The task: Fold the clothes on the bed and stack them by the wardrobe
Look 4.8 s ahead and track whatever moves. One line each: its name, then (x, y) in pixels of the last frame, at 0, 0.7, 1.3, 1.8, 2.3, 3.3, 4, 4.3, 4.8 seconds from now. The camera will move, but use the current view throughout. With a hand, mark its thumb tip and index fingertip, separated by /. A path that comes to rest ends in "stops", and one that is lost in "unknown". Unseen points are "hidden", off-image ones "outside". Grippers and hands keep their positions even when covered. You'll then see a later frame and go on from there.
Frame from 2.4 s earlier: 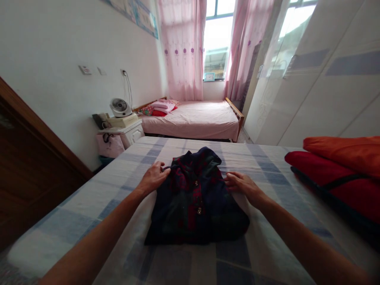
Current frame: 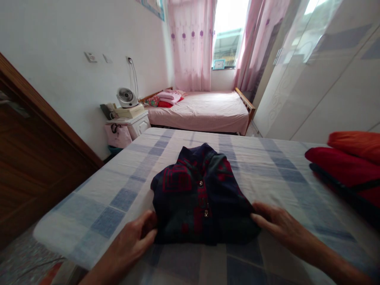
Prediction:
dark plaid button-up shirt: (202, 198) (199, 197) (198, 195) (200, 195) (200, 195) (199, 196) (199, 136) (219, 155) (212, 224)
left hand: (158, 226)/(154, 228) (158, 174)/(156, 180) (171, 174)/(173, 163) (227, 148)/(223, 150) (222, 143)/(218, 145) (181, 238)/(195, 214) (168, 111)/(173, 110) (156, 76)/(167, 77) (192, 166)/(197, 160)
right hand: (251, 211)/(248, 213) (218, 206)/(211, 188) (218, 206)/(212, 188) (218, 206)/(212, 187) (218, 207)/(212, 187) (253, 242)/(244, 210) (252, 109)/(245, 105) (330, 21)/(298, 31) (246, 162)/(243, 160)

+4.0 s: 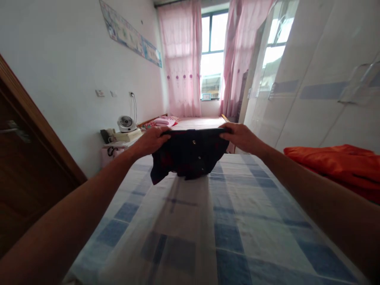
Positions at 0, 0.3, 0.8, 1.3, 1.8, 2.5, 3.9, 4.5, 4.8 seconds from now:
dark plaid button-up shirt: (190, 153) (202, 162) (205, 226) (204, 228) (202, 223) (205, 229) (208, 231) stops
left hand: (171, 137)/(173, 137) (167, 123)/(171, 120) (186, 178)/(191, 173) (212, 225)/(217, 225) (188, 210)/(187, 211) (191, 227)/(195, 208) (202, 234)/(214, 224) (220, 247)/(223, 226) (218, 258)/(221, 235)
right hand: (221, 135)/(218, 133) (236, 105)/(229, 105) (227, 172)/(226, 171) (233, 215)/(233, 217) (230, 244)/(226, 238) (250, 266)/(246, 240) (261, 264)/(254, 256) outside/(208, 275) (263, 270)/(255, 256)

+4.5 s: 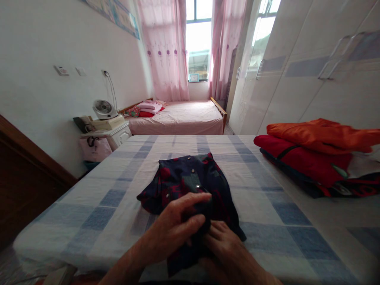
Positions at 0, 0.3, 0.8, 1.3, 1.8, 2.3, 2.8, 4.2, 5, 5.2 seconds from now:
left hand: (203, 215)/(208, 198) (203, 225)/(207, 205) (205, 233)/(211, 227) (170, 209)/(171, 206) (187, 214)/(192, 213) (195, 219)/(204, 214) (188, 200)/(192, 187) (198, 180)/(198, 183) (201, 184)/(202, 170) (201, 185)/(204, 173)
right hand: (203, 251)/(194, 239) (242, 228)/(236, 218) (234, 222)/(229, 211) (217, 231)/(209, 229) (206, 226)/(195, 215) (225, 216)/(211, 204) (231, 211)/(219, 207) (226, 186)/(220, 185) (204, 176)/(202, 179) (205, 175)/(204, 179)

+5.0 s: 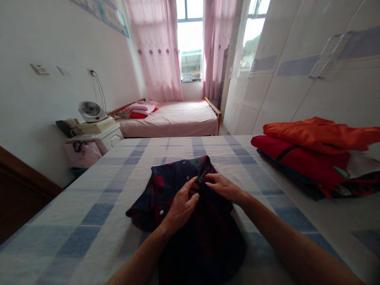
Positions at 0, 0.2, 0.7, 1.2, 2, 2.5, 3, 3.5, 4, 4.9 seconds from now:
left hand: (198, 193)/(199, 177) (199, 194)/(202, 179) (198, 195)/(202, 182) (202, 193)/(206, 178) (204, 193)/(205, 179) stops
right hand: (202, 184)/(200, 186) (203, 182)/(202, 186) (212, 178)/(210, 184) (210, 179)/(209, 185) (217, 183)/(215, 185) (212, 179)/(217, 185) (214, 175)/(218, 185) (213, 180)/(214, 185) (217, 182)/(210, 175) (214, 174)/(215, 184)

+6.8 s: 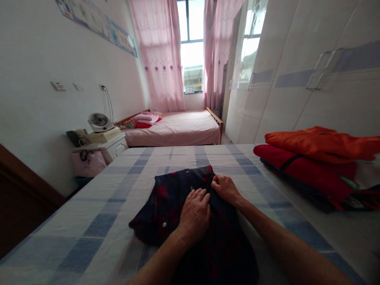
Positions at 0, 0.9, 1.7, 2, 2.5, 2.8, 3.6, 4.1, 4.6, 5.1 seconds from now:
dark plaid button-up shirt: (196, 226) (199, 234) (197, 232) (199, 231) (196, 233) (196, 233) (193, 233) (196, 223) (193, 211) (191, 131)
left hand: (209, 204)/(213, 194) (187, 213)/(193, 199) (163, 251)/(170, 239) (169, 207)/(163, 207) (153, 202)/(153, 207) (157, 203)/(156, 208) (172, 183)/(172, 176) (172, 180)/(171, 172) (175, 176)/(176, 174) (172, 126)/(171, 119)
right hand: (215, 182)/(214, 185) (234, 209)/(231, 208) (247, 239)/(241, 222) outside outside outside (213, 243)/(198, 228) (206, 175)/(203, 168) (202, 171)/(202, 169) (217, 125)/(217, 117)

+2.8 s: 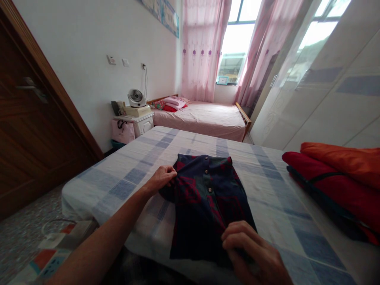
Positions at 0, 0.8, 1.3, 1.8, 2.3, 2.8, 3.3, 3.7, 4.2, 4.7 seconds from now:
dark plaid button-up shirt: (210, 203) (207, 204) (207, 200) (205, 190) (225, 118) (218, 173) (215, 186) (214, 186) (216, 184) (217, 171)
left hand: (179, 173)/(177, 177) (194, 162)/(194, 156) (194, 159)/(193, 153) (196, 157)/(197, 156) (210, 109)/(211, 103) (196, 190)/(204, 186) (195, 165)/(193, 155) (187, 159)/(188, 156) (186, 159)/(185, 163) (200, 144)/(201, 144)
right hand: (231, 248)/(226, 251) (224, 214)/(214, 199) (225, 164)/(223, 158) (221, 160)/(222, 159) (253, 118)/(255, 109) (252, 201)/(242, 193) (237, 174)/(236, 165) (244, 170)/(244, 166) (239, 165)/(236, 166) (242, 145)/(239, 147)

